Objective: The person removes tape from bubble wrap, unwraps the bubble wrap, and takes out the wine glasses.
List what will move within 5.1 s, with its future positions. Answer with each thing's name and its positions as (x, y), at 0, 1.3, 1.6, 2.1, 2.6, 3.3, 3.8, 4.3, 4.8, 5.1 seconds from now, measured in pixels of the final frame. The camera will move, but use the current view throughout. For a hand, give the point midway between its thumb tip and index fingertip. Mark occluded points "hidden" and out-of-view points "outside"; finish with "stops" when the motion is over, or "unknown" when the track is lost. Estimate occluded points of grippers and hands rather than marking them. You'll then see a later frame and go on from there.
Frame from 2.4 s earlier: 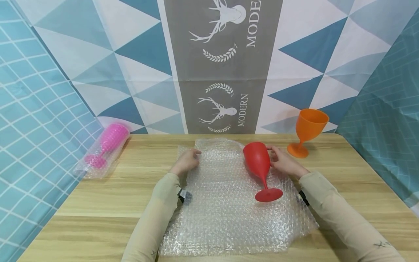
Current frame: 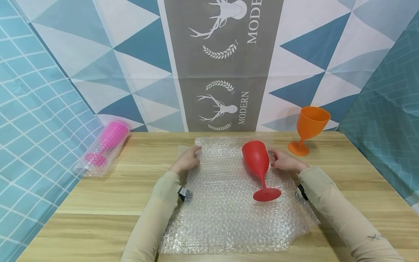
red plastic wine glass: (259, 166) (259, 166) (259, 166) (259, 166) (259, 166) (257, 166) (258, 166) (260, 166) (265, 164) (274, 161)
right hand: (267, 158) (267, 154) (267, 155) (270, 154) (267, 145) (253, 148) (252, 148) (255, 148) (263, 147) (274, 145)

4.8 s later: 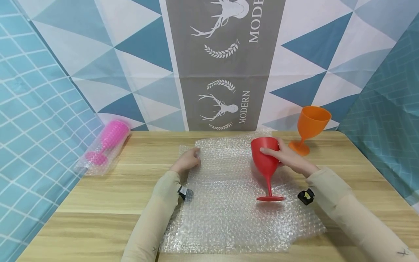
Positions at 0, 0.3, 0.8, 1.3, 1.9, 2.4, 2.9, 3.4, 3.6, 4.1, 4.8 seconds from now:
red plastic wine glass: (266, 164) (275, 161) (283, 156) (294, 147) (314, 139) (332, 140) (345, 141) (347, 140) (346, 139) (345, 138) (343, 135)
right hand: (264, 146) (275, 144) (288, 139) (303, 131) (323, 128) (340, 129) (352, 129) (353, 128) (353, 127) (354, 126) (354, 124)

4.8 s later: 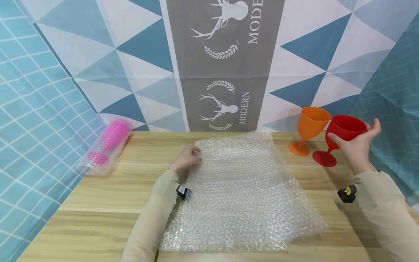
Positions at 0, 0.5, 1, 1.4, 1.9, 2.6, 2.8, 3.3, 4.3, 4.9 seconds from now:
pink plastic wine glass: (111, 142) (111, 142) (111, 142) (111, 142) (111, 142) (111, 142) (111, 143) (114, 144) (146, 131) (175, 126)
pinkish bubble wrap sheet: (106, 150) (106, 150) (106, 150) (106, 150) (106, 150) (109, 148) (110, 150) (115, 149) (146, 137) (173, 133)
left hand: (197, 156) (187, 149) (161, 138) (139, 136) (117, 132) (98, 148) (99, 150) (104, 149) (132, 133) (160, 130)
right hand: (354, 124) (356, 118) (343, 112) (321, 119) (291, 123) (271, 127) (266, 132) (255, 143) (254, 150) (248, 147)

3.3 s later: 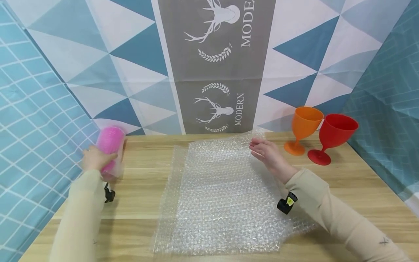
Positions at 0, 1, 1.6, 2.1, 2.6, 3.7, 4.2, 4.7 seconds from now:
pink plastic wine glass: (109, 148) (141, 134) (170, 130) (198, 133) (218, 139) (241, 156) (242, 165) (243, 168)
pinkish bubble wrap sheet: (110, 154) (142, 140) (169, 136) (197, 141) (217, 147) (241, 168) (244, 178) (245, 181)
left hand: (99, 153) (127, 137) (156, 133) (182, 139) (206, 147) (227, 163) (227, 168) (229, 171)
right hand: (251, 144) (249, 151) (243, 148) (236, 146) (232, 145) (246, 153) (242, 164) (240, 164)

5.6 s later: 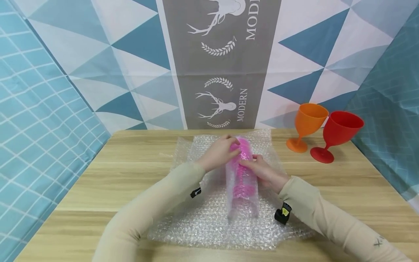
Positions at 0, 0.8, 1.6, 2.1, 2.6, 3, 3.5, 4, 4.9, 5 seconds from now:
left hand: (237, 149) (233, 144) (234, 145) (237, 144) (236, 145) (234, 143) (233, 141) (236, 146) (229, 135) (228, 134)
right hand: (242, 159) (240, 159) (240, 160) (240, 160) (240, 161) (239, 160) (238, 161) (237, 160) (240, 152) (237, 150)

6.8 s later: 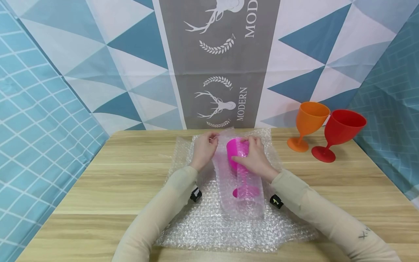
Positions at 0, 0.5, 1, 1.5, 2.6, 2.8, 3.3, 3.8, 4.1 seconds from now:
pink plastic wine glass: (240, 163) (241, 163) (242, 163) (248, 163) stops
right hand: (234, 150) (236, 149) (242, 145) (244, 144) (256, 143) (258, 142) (263, 140) (268, 138) (272, 137)

